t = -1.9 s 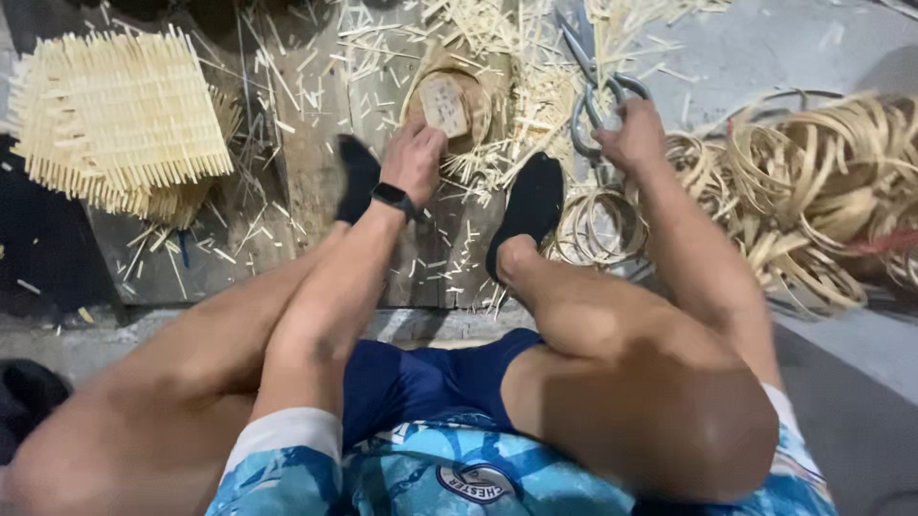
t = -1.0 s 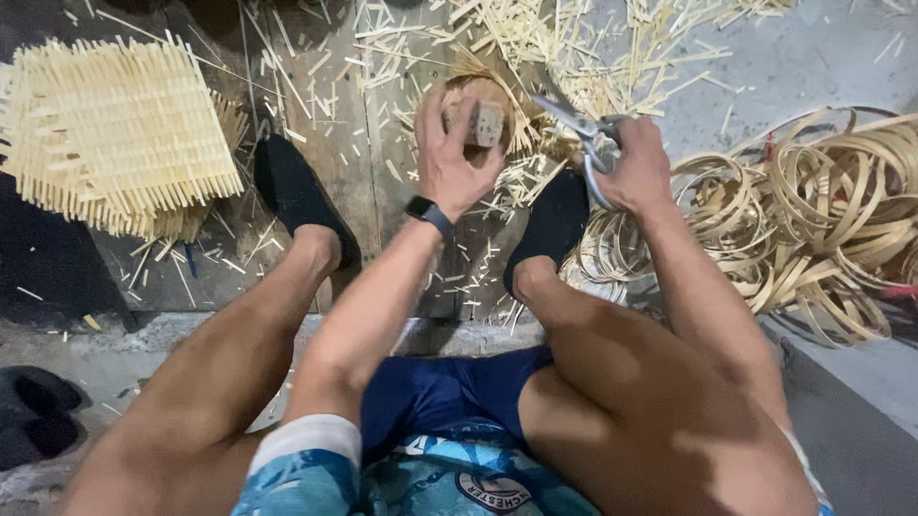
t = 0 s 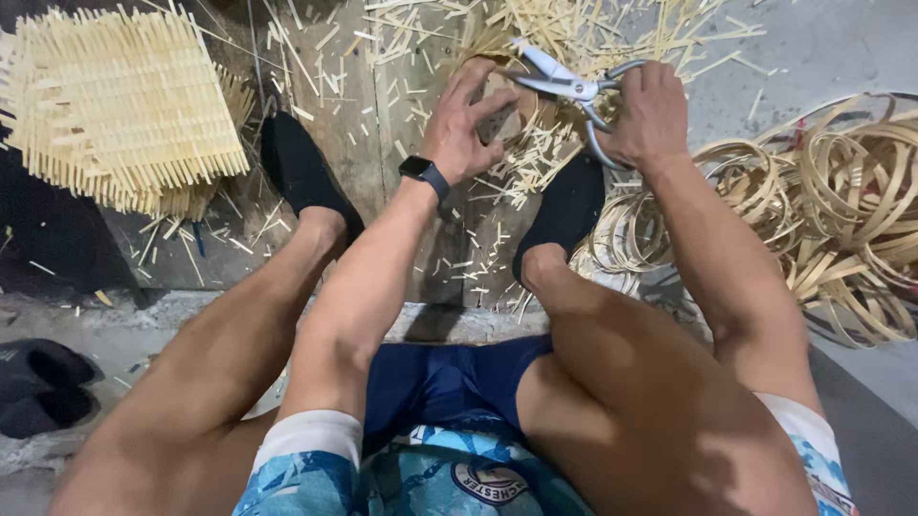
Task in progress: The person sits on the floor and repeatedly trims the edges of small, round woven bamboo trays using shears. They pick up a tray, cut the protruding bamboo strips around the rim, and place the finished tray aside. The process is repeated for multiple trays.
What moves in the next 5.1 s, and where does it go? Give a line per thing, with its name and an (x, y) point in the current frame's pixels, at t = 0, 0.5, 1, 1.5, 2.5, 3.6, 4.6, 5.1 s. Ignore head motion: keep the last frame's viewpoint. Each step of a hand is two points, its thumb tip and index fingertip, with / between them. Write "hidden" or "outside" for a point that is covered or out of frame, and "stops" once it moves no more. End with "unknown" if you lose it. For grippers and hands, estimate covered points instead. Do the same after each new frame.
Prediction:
metal shears with grey handles: (582, 90) (578, 98) (584, 100) (572, 91) (568, 101) (660, 69) stops
round wooden mold with block handle: (498, 103) (500, 108) (498, 117) (488, 112) (490, 115) (512, 155) (490, 139) (505, 150)
small round woven bamboo tray: (492, 92) (492, 94) (488, 104) (486, 104) (479, 107) (516, 125) (487, 147) (495, 135)
left hand: (501, 146)/(515, 93) (507, 140)/(482, 84) (487, 146)/(494, 93) (517, 142)/(509, 110) (492, 139)/(481, 87) (498, 126)/(505, 102) (455, 161)/(463, 160) (461, 151)/(462, 135)
right hand: (598, 123)/(636, 87) (601, 120)/(622, 105) (608, 120)/(627, 100) (593, 116)/(624, 97) (600, 117)/(620, 103) (538, 137)/(546, 117) (526, 156)/(524, 155) (544, 151)/(548, 141)

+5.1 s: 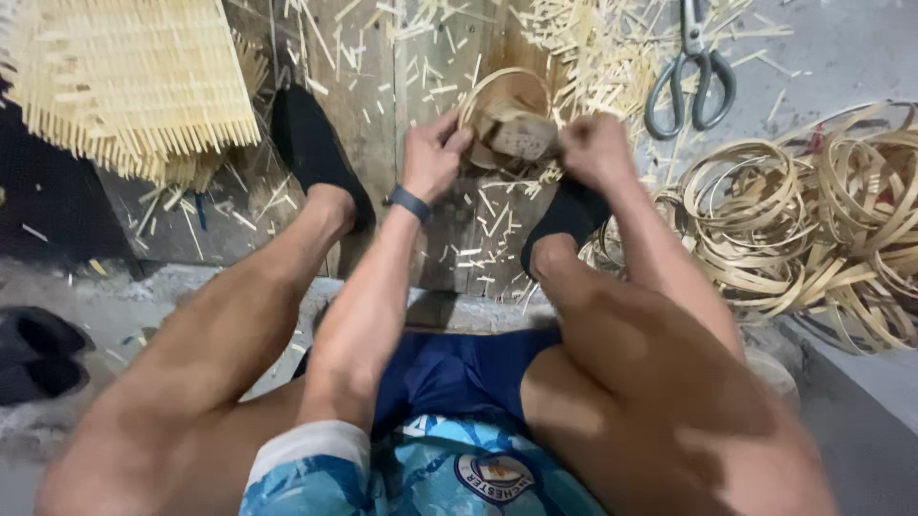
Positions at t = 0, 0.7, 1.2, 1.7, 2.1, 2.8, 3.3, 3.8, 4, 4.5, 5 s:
round wooden mold with block handle: (516, 126) (515, 121) (520, 138) (524, 110) (522, 55) hidden hidden (517, 104) (532, 89) (529, 87) (595, 53)
small round woven bamboo tray: (506, 109) (517, 84) (521, 111) (530, 76) (515, 85) (507, 116) (516, 111) (490, 111) (502, 68) (466, 76) outside
left hand: (471, 124)/(472, 108) (493, 97)/(501, 65) (496, 121)/(508, 90) (501, 87)/(512, 52) (499, 76)/(478, 35) (479, 128)/(464, 97) (507, 100)/(496, 62) (472, 60)/(468, 43) (495, 69)/(495, 38) (436, 22)/(440, 50) outside
right hand: (556, 128)/(561, 119) (532, 92)/(520, 67) (538, 127)/(532, 81) (529, 81)/(547, 49) (513, 131)/(564, 42) (513, 106)/(537, 68) (511, 119)/(542, 84) (500, 132)/(529, 98) (509, 108)/(536, 67) (524, 119)/(528, 95) (613, 76)/(596, 60)

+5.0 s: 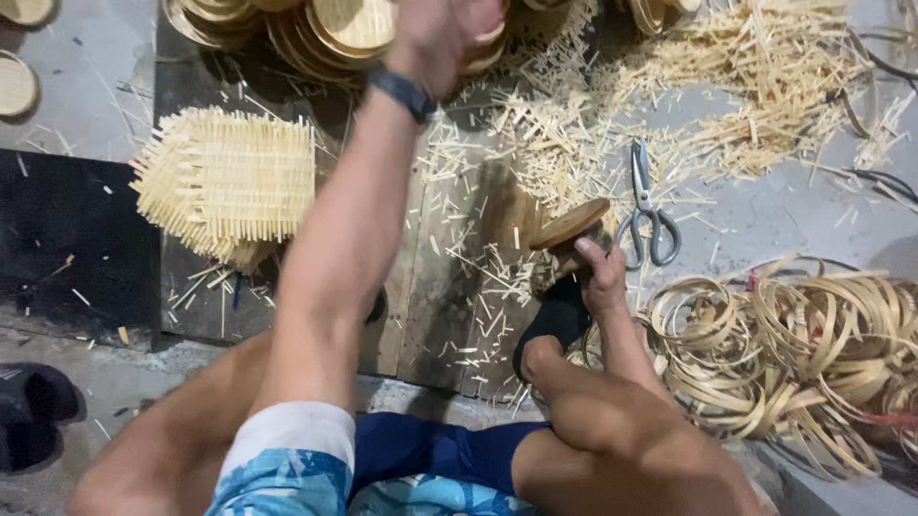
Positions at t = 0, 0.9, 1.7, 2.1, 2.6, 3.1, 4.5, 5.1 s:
round wooden mold with block handle: (571, 229) (508, 221) hidden hidden hidden hidden hidden hidden
square woven bamboo mat: hidden hidden (507, 221) (501, 229) (503, 230) (507, 229) (532, 216) (532, 216)
square woven bamboo mat: (247, 176) (248, 180) (496, 216) (365, 166) (404, 190) stops
left hand: outside/(472, 7) (310, 192)/(273, 159) (471, 281)/(502, 260) (348, 204)/(355, 175) (462, 235)/(454, 222) (462, 234)/(445, 218) (502, 304)/(498, 294) (633, 353)/(634, 334)
right hand: (584, 245)/(572, 234) (530, 238)/(527, 246) (562, 224)/(550, 231) (544, 250)/(545, 262) (539, 245)/(547, 238) (534, 241)/(544, 232) (703, 357)/(702, 356) (726, 345)/(729, 346)

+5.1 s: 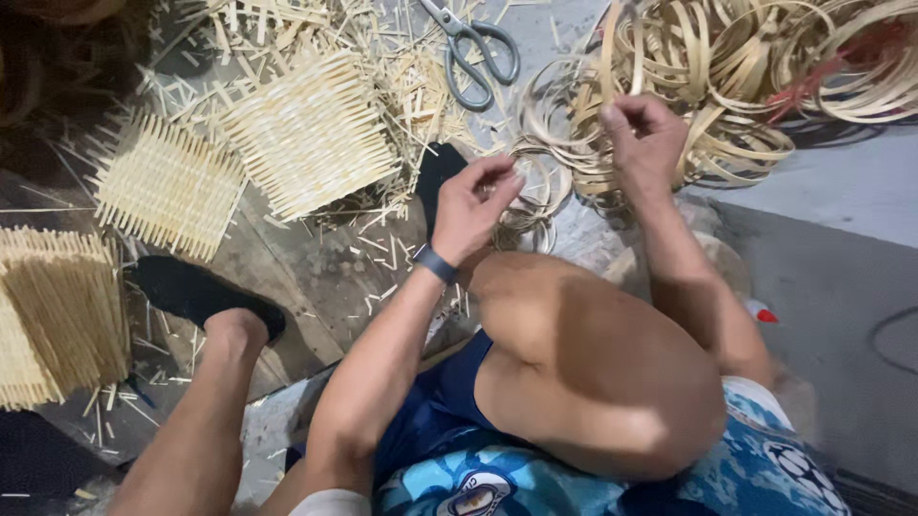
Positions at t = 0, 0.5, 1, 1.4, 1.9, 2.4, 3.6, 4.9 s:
thin bamboo ring: (620, 64) (484, 179) (399, 221) (330, 196) (261, 171) hidden hidden hidden
thin bamboo ring: hidden hidden hidden hidden hidden hidden (375, 158) (316, 157)
left hand: (517, 180)/(511, 158) (429, 130)/(450, 119) (227, 92)/(313, 165) (126, 114)/(245, 73) (108, 155)/(183, 141) (129, 126)/(164, 132) (243, 24)/(346, 91) (233, 102)/(256, 134)
right hand: (608, 103)/(612, 102) (481, 137)/(485, 112) (331, 170)/(305, 154) (323, 179)/(283, 62) (326, 175)/(306, 147) outside (307, 129)/(305, 96) (308, 68)/(348, 106)

